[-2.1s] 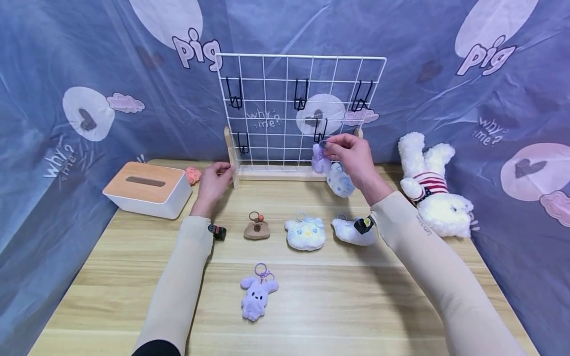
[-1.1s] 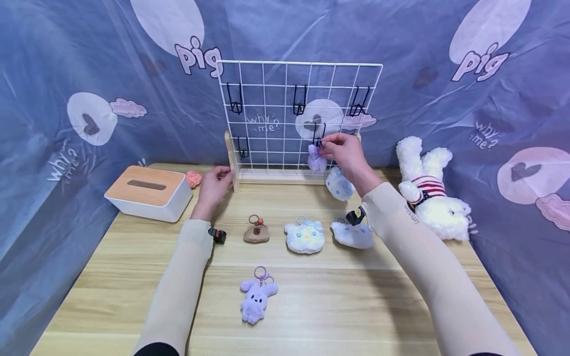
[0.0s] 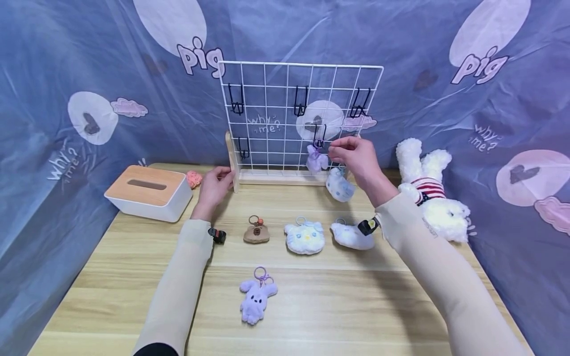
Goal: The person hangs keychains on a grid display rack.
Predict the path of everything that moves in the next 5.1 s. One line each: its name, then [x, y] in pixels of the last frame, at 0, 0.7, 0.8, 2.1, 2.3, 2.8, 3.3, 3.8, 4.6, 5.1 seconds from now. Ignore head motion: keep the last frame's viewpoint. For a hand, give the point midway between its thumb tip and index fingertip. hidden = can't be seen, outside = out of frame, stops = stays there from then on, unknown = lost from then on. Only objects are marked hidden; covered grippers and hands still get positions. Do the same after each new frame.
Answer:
right hand: [337, 146] [328, 153] [323, 158] [278, 220] [274, 228] [267, 242] [264, 250] [261, 260] [262, 272] [262, 276]

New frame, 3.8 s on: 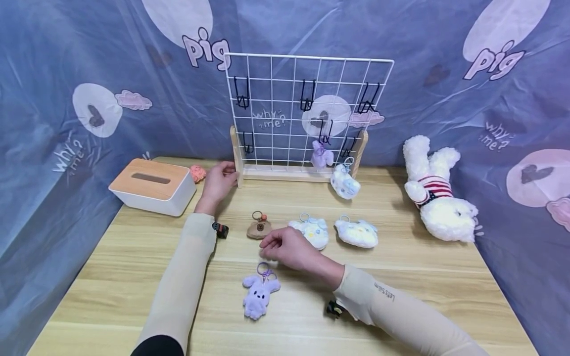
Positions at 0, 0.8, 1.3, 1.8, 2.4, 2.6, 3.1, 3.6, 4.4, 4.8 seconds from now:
right hand: [264, 256] [265, 268] [265, 271] [266, 272] [267, 273] [268, 273] [268, 272] [267, 272] [261, 271] [262, 271]

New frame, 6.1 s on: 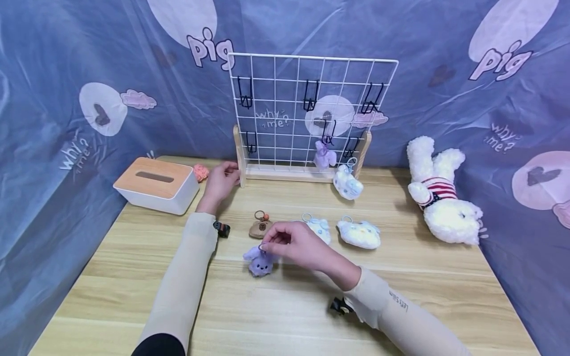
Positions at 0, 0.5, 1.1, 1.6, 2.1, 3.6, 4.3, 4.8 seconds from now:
purple plush bunny keychain: [260, 261] [258, 255] [258, 247] [257, 237] [256, 224] [251, 190] [247, 174] [248, 171]
right hand: [267, 250] [266, 244] [267, 235] [266, 223] [265, 209] [258, 171] [256, 156] [255, 154]

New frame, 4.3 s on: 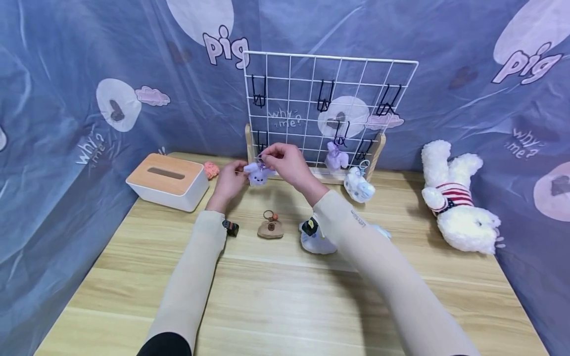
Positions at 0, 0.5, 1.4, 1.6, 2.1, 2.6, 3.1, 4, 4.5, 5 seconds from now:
right hand: [267, 156] [266, 154] [268, 149] [269, 148] [269, 149] [272, 149] [276, 155] [308, 175] [343, 181] [361, 189]

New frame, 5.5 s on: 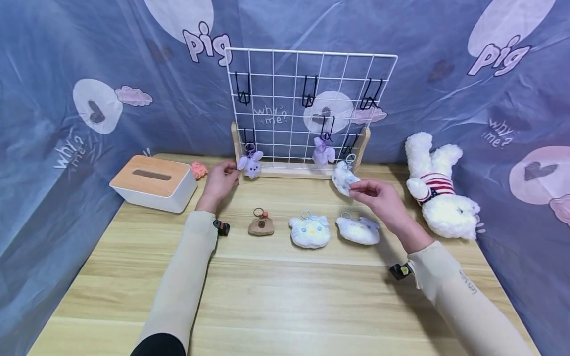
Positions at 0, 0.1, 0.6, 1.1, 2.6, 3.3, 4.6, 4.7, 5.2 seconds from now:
right hand: [357, 190] [358, 193] [358, 201] [354, 209] [351, 218] [351, 218] [355, 212] [356, 211] [361, 208]

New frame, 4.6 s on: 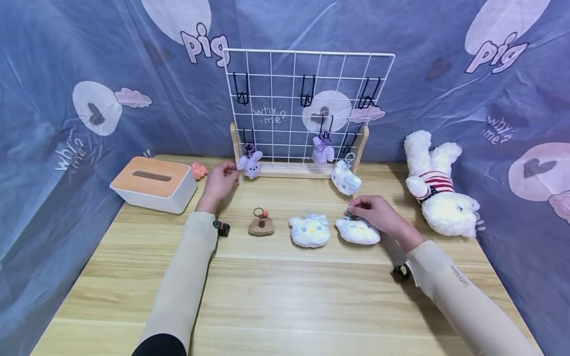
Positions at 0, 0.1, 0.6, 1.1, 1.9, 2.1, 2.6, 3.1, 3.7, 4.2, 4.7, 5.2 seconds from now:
white plush cat-face keychain: [358, 231] [358, 231] [357, 235] [358, 235] [356, 231] [355, 228] [352, 219] [353, 211] [355, 196] [362, 178] [370, 159] [371, 148]
right hand: [355, 211] [355, 210] [361, 207] [365, 207] [368, 207] [368, 207] [368, 203] [368, 194] [371, 175] [379, 149] [388, 126] [389, 111]

